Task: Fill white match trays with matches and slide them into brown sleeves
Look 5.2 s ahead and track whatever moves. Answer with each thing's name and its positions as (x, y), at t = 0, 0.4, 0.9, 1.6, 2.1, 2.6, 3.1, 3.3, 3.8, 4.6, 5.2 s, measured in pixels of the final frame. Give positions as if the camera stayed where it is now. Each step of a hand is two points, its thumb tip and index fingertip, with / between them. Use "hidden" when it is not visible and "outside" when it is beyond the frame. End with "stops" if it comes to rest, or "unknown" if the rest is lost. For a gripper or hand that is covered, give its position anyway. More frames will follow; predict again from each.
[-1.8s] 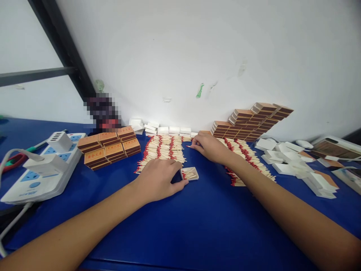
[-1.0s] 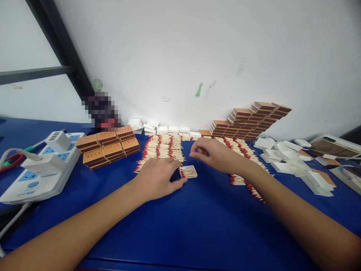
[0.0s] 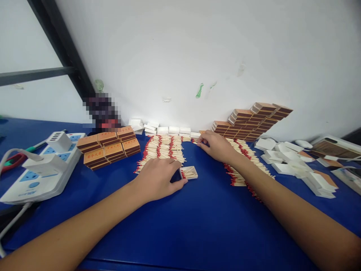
red-tipped match: (196, 143) (196, 143) (188, 169) hidden hidden hidden hidden hidden hidden hidden hidden
red-tipped match: hidden hidden hidden hidden (197, 143) (196, 143) (187, 170) hidden hidden hidden hidden
red-tipped match: hidden hidden hidden hidden hidden hidden hidden hidden (195, 140) (192, 162) hidden
right hand: (199, 143)/(199, 145) (199, 144)/(200, 146) (193, 166)/(196, 171) (193, 154)/(195, 157) (199, 144)/(198, 144) (199, 144)/(201, 147) (191, 168)/(194, 174) (191, 166)/(193, 171) (198, 141)/(201, 144) (195, 159)/(199, 164) (194, 155)/(193, 157)

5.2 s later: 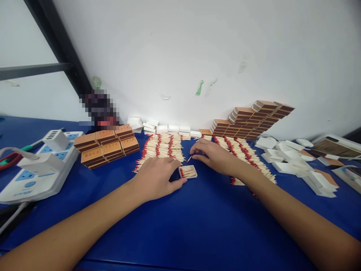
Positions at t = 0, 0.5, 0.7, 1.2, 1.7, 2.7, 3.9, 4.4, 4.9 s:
red-tipped match: (190, 158) (191, 159) (198, 146) (198, 143) (187, 162) hidden hidden hidden hidden
right hand: (193, 154)/(193, 155) (193, 156)/(195, 159) (199, 144)/(202, 147) (200, 140)/(200, 143) (191, 158)/(193, 162) (200, 142)/(195, 137) (201, 144)/(202, 147) (204, 146)/(207, 150) (203, 147)/(204, 149)

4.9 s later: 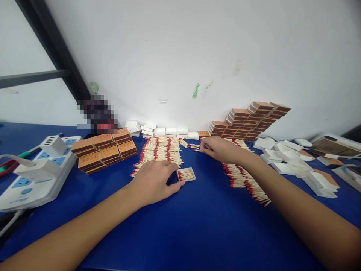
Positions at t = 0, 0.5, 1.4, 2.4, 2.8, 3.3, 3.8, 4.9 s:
red-tipped match: (198, 151) (185, 171) hidden hidden hidden hidden hidden hidden
right hand: (201, 149)/(203, 152) (190, 170)/(191, 175) (199, 147)/(200, 150) (191, 162)/(192, 166) (199, 148)/(198, 147) (198, 147)/(195, 146) (199, 147)/(199, 149) (197, 151)/(201, 155)

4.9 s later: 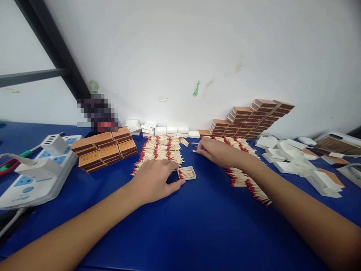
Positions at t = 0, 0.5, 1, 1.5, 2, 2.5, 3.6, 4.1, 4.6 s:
red-tipped match: (195, 151) (185, 169) hidden hidden hidden hidden hidden hidden hidden
red-tipped match: hidden (197, 148) (198, 147) (194, 145) (193, 145) (192, 144) (194, 147) (185, 168) hidden
right hand: (197, 149)/(202, 154) (189, 168)/(191, 173) (201, 146)/(200, 145) (197, 145)/(195, 146) (196, 145)/(198, 147) (193, 144)/(195, 146) (194, 145)/(198, 149) (186, 166)/(190, 169) (198, 144)/(200, 147)

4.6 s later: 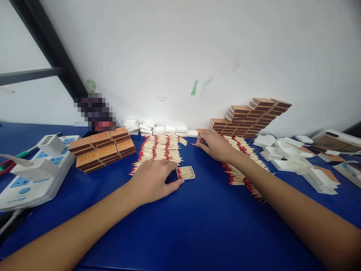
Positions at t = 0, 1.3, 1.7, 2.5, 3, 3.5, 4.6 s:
red-tipped match: (196, 145) (200, 149) (183, 169) (184, 171) hidden hidden hidden
right hand: (197, 143)/(199, 147) (199, 147)/(203, 150) (195, 167)/(192, 174) (191, 171)/(194, 178) (187, 166)/(184, 171) (189, 149)/(181, 146) (188, 147)/(184, 145)

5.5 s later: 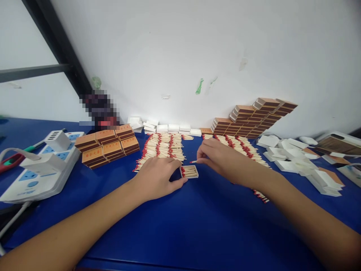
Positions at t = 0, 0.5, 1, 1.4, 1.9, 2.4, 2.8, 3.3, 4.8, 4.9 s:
red-tipped match: (194, 162) (188, 170) (189, 171) hidden hidden hidden hidden hidden hidden hidden
red-tipped match: hidden hidden hidden (187, 138) (188, 141) (191, 145) (192, 150) (192, 149) (189, 171) (189, 171)
right hand: (197, 158)/(201, 163) (193, 169)/(194, 175) (194, 170)/(197, 176) (194, 143)/(188, 139) (190, 144)/(189, 143) (193, 143)/(193, 145) (196, 146)/(196, 148) (199, 147)/(200, 152) (195, 170)/(196, 174) (195, 170)/(196, 174)

